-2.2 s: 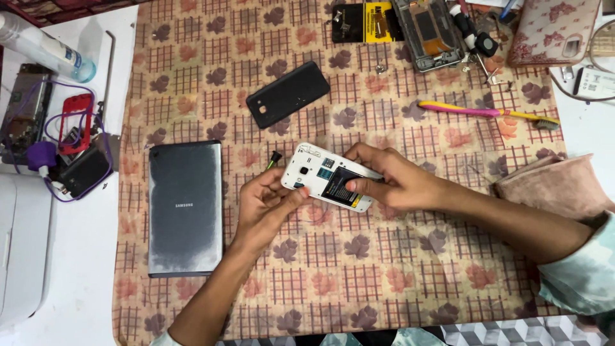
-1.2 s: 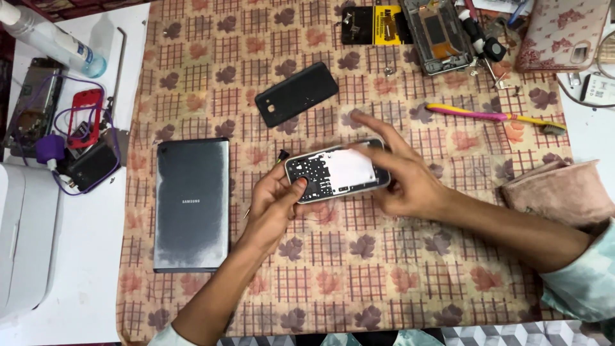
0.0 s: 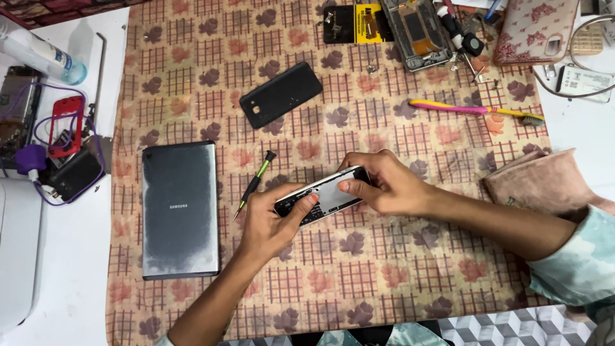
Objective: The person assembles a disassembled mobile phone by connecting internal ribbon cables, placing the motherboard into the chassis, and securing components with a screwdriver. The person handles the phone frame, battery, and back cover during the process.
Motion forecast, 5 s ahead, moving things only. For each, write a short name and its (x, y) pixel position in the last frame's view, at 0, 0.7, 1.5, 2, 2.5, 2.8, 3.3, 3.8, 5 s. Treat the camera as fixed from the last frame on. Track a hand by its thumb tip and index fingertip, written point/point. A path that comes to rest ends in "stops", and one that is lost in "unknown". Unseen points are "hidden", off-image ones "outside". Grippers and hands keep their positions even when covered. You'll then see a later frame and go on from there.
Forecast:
white phone body with battery: (323, 196) (319, 194) (326, 204) (327, 209) (331, 210) (329, 210) (329, 209) (329, 207) (322, 188)
left hand: (313, 200)/(314, 192) (313, 203)/(308, 186) (321, 211)/(321, 192) (324, 217)/(324, 193) (328, 218)/(327, 194) (324, 215)/(325, 196) (323, 216)/(323, 197) (324, 217)/(323, 192) (314, 202)/(302, 171)
right hand: (342, 186)/(344, 189) (345, 181)/(337, 188) (366, 187)/(336, 192) (344, 175)/(342, 195) (338, 187)/(335, 197) (344, 193)/(339, 199) (354, 197)/(345, 200) (347, 209)/(342, 204) (346, 200)/(343, 176)

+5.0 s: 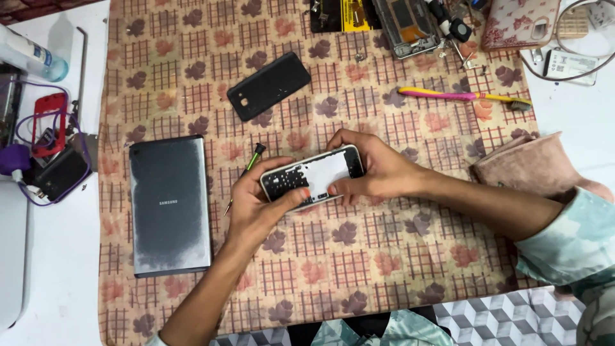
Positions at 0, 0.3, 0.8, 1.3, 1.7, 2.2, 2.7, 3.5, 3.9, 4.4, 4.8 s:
white phone body with battery: (313, 178) (309, 177) (319, 172) (336, 211) (343, 216) (344, 215) (327, 202) (334, 221) (328, 218) (326, 216) (318, 180)
left hand: (305, 192)/(292, 162) (303, 191)/(288, 161) (292, 179)/(287, 156) (311, 200)/(309, 174) (311, 201)/(315, 181) (299, 190)/(306, 181) (309, 199)/(314, 181) (316, 208)/(320, 199) (314, 202)/(315, 183) (311, 201)/(311, 185) (297, 187)/(283, 154)
right hand: (337, 189)/(334, 165) (331, 186)/(325, 158) (333, 169)/(350, 172) (328, 192)/(322, 191) (336, 186)/(340, 199) (332, 187)/(334, 199) (331, 199)/(330, 199) (338, 185)/(333, 193) (335, 185)/(336, 196) (338, 200)/(336, 197) (333, 191)/(323, 184)

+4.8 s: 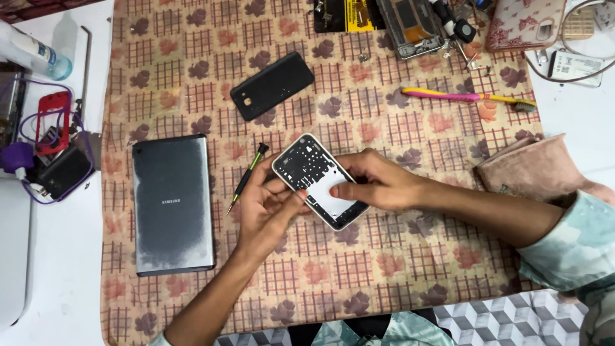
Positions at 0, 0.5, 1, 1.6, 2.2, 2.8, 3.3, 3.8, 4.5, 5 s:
white phone body with battery: (321, 182) (319, 175) (321, 194) (322, 199) (323, 201) (319, 196) (319, 196) (316, 188) (314, 170) (316, 178)
left hand: (300, 188)/(287, 155) (299, 183)/(293, 156) (297, 182)/(303, 162) (306, 192)/(312, 187) (301, 188)/(310, 187) (314, 203)/(316, 182) (308, 194)/(311, 183) (308, 196)/(308, 181) (320, 202)/(302, 164) (304, 188)/(294, 153)
right hand: (336, 192)/(326, 185) (332, 190)/(325, 180) (338, 180)/(318, 184) (339, 175)/(326, 166) (337, 176)/(323, 167) (337, 195)/(327, 169) (332, 189)/(324, 178) (336, 186)/(328, 179) (347, 172)/(331, 123) (336, 187)/(326, 152)

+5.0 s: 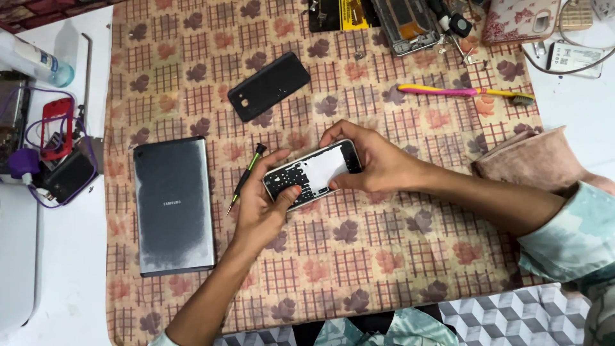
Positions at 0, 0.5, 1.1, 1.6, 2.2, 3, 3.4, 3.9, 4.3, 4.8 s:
white phone body with battery: (312, 176) (313, 180) (319, 187) (310, 171) (310, 160) (319, 206) (324, 205) (326, 198) (328, 196) (337, 199)
green and black screwdriver: (245, 177) (245, 177) (245, 177) (245, 177) (249, 175) (252, 173) (302, 157) (357, 148) (339, 114) (317, 113)
left hand: (302, 187)/(290, 152) (298, 188)/(299, 168) (295, 186)/(303, 171) (270, 173)/(271, 158) (271, 183)/(268, 147) (247, 165)/(248, 153) (293, 163)/(299, 149) (337, 163)/(334, 141) (333, 233)/(311, 159) (340, 215)/(328, 170)
right hand: (333, 184)/(321, 149) (325, 187)/(320, 164) (327, 178)/(337, 172) (336, 146)/(325, 137) (341, 156)/(331, 133) (353, 216)/(336, 207) (335, 197)/(326, 165) (351, 158)/(343, 148) (341, 130)/(329, 105) (322, 126)/(313, 100)

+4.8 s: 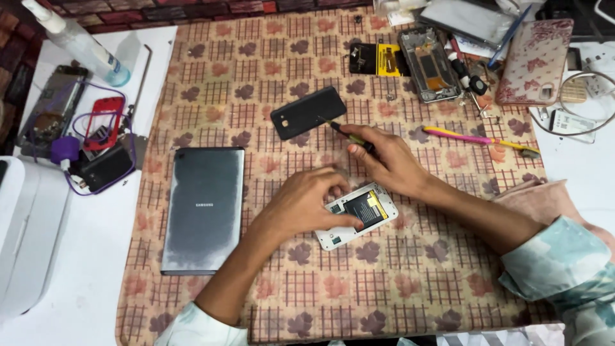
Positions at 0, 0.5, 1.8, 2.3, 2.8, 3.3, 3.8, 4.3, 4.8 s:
green and black screwdriver: (350, 136) (348, 133) (361, 147) (361, 147) (360, 148) (359, 154) (377, 135) (368, 148) (361, 154)
left hand: (354, 231)/(345, 190) (337, 202)/(337, 192) (322, 181)/(323, 172) (325, 180)/(324, 174) (321, 181)/(322, 174) (321, 181)/(321, 175) (324, 181)/(321, 176) stops
right hand: (348, 148)/(342, 126) (353, 144)/(345, 127) (360, 141)/(354, 143) (360, 144)/(354, 145) (360, 145)/(353, 147) (357, 151)/(349, 155) (357, 147)/(380, 106) (353, 163)/(391, 110) (350, 167)/(367, 135)

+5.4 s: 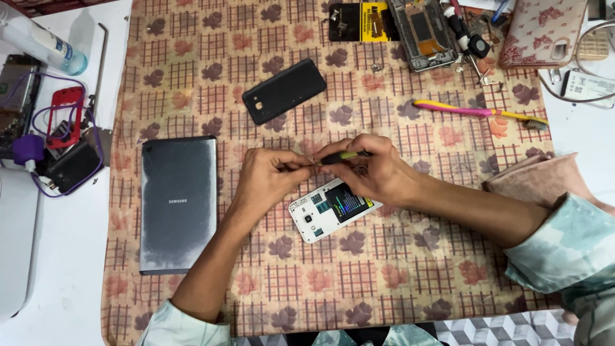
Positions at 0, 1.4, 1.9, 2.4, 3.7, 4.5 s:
green and black screwdriver: (339, 157) (331, 185) (330, 185) (331, 184) (331, 181) hidden
left hand: (307, 169)/(307, 166) (303, 167)/(306, 163) (302, 168)/(305, 164) (303, 168)/(306, 163) (304, 168)/(307, 162) (313, 198)/(309, 174)
right hand: (330, 160)/(354, 147) (323, 198)/(330, 166) (323, 200)/(331, 168) (324, 196)/(334, 165) (326, 191)/(333, 158) (327, 207)/(305, 209)

